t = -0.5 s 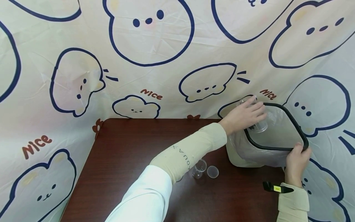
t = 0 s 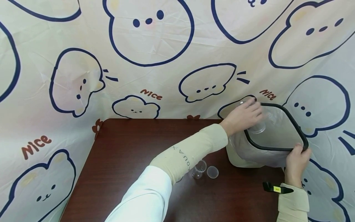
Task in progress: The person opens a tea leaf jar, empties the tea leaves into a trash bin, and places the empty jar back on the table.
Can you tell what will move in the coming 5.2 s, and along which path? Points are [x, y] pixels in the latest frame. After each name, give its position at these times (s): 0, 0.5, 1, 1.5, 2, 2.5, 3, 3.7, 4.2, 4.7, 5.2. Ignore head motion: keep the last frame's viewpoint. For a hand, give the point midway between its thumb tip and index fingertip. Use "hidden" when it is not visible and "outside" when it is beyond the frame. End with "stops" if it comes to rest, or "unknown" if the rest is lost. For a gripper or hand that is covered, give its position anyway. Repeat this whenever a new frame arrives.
larger clear tea jar: [253, 118] [260, 118] [257, 117] [254, 115] [249, 111] [242, 107] [225, 111] [206, 120] [196, 123] [184, 127] [174, 134]
left hand: [256, 111] [255, 110] [253, 108] [250, 108] [242, 109] [233, 106] [219, 113] [202, 121] [193, 125] [181, 129] [173, 135]

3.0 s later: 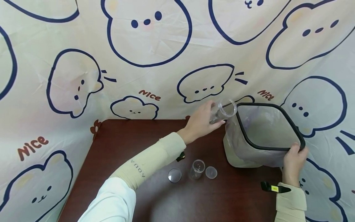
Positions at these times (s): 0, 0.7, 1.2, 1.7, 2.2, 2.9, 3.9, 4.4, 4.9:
larger clear tea jar: [222, 112] [204, 120] [194, 124] [182, 127] [172, 134] [161, 144] [155, 162] [156, 165] [156, 166]
left hand: [217, 114] [201, 121] [191, 125] [179, 129] [171, 135] [161, 145] [154, 161] [154, 164] [155, 165]

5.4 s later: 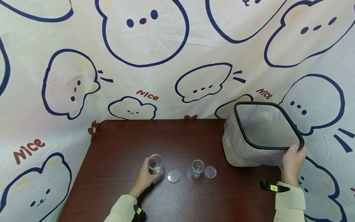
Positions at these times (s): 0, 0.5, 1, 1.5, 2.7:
left hand: [155, 166] [155, 165] [152, 166] [145, 162] [138, 112]
right hand: [292, 142] [292, 140] [292, 140] [296, 139] [281, 100]

